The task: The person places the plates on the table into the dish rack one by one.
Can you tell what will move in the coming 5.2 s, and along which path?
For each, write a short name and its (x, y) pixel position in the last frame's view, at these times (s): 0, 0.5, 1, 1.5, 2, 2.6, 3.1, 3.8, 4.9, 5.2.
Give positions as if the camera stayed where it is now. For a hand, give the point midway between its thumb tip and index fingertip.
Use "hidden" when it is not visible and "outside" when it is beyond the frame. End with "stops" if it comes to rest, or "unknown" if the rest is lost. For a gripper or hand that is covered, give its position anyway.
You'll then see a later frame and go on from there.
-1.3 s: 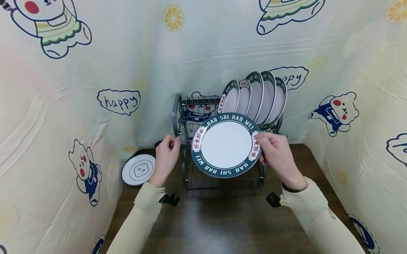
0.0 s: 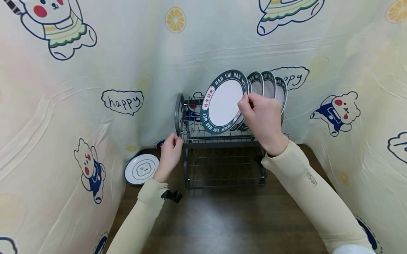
white plate with green lettered rim: (225, 102) (227, 99) (221, 101) (219, 103) stops
right hand: (244, 106) (234, 103) (223, 104) (217, 104) (213, 103) (213, 105) (212, 106) (213, 106) (228, 118) (240, 125)

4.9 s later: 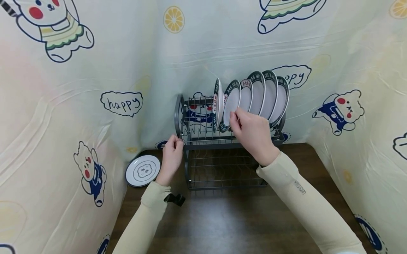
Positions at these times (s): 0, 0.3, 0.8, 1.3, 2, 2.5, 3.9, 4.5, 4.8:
left hand: (173, 144) (174, 144) (173, 144) (174, 144) (173, 144) (174, 144) (158, 159) (146, 172) (140, 178)
right hand: (229, 119) (241, 126) (262, 132) (282, 130) (280, 135) (278, 135) stops

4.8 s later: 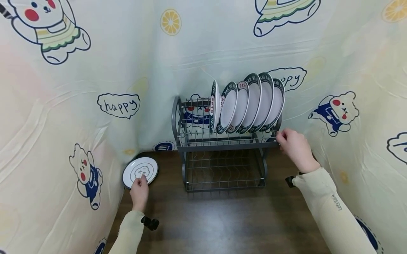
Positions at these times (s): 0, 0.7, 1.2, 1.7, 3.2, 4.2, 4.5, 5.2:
white plate with thin blue rim and central characters: (141, 172) (141, 172) (141, 172) (141, 171) (143, 176) (148, 173) (150, 173) (149, 165)
left hand: (137, 180) (129, 190) (128, 193) (129, 190) (128, 193) (130, 189) (130, 187) (128, 181)

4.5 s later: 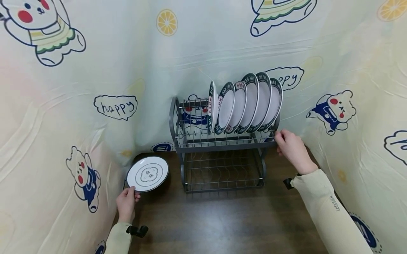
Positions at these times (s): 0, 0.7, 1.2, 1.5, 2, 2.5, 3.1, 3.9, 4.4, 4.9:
white plate with thin blue rim and central characters: (148, 174) (148, 167) (151, 167) (149, 167) (148, 169) (147, 169) (143, 170) (152, 168) (159, 168) (165, 165)
left hand: (129, 189) (126, 183) (127, 181) (123, 182) (120, 185) (116, 186) (109, 186) (117, 181) (123, 179) (129, 177)

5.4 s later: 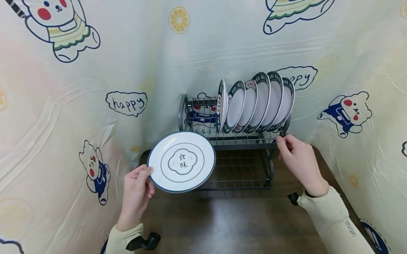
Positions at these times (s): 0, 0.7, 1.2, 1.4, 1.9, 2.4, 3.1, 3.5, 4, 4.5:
white plate with thin blue rim and central characters: (182, 162) (195, 163) (200, 164) (203, 164) (209, 165) (211, 167) (213, 165) (215, 160) (217, 158) (219, 147)
left hand: (146, 170) (159, 170) (164, 170) (167, 169) (172, 169) (173, 169) (177, 165) (175, 158) (171, 136) (177, 131)
right hand: (274, 145) (259, 151) (253, 154) (249, 155) (241, 158) (234, 162) (237, 163) (239, 159) (242, 156) (245, 145)

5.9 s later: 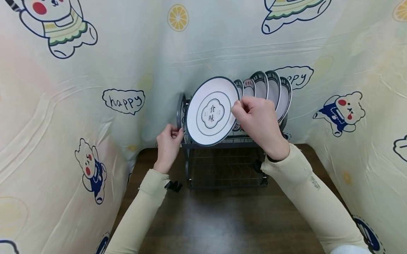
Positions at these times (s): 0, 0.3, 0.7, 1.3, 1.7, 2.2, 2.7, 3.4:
white plate with thin blue rim and central characters: (213, 111) (213, 107) (211, 103) (213, 99) (214, 96) (212, 103) stops
right hand: (237, 112) (232, 108) (224, 104) (219, 101) (218, 99) (211, 103) (208, 102) (208, 101)

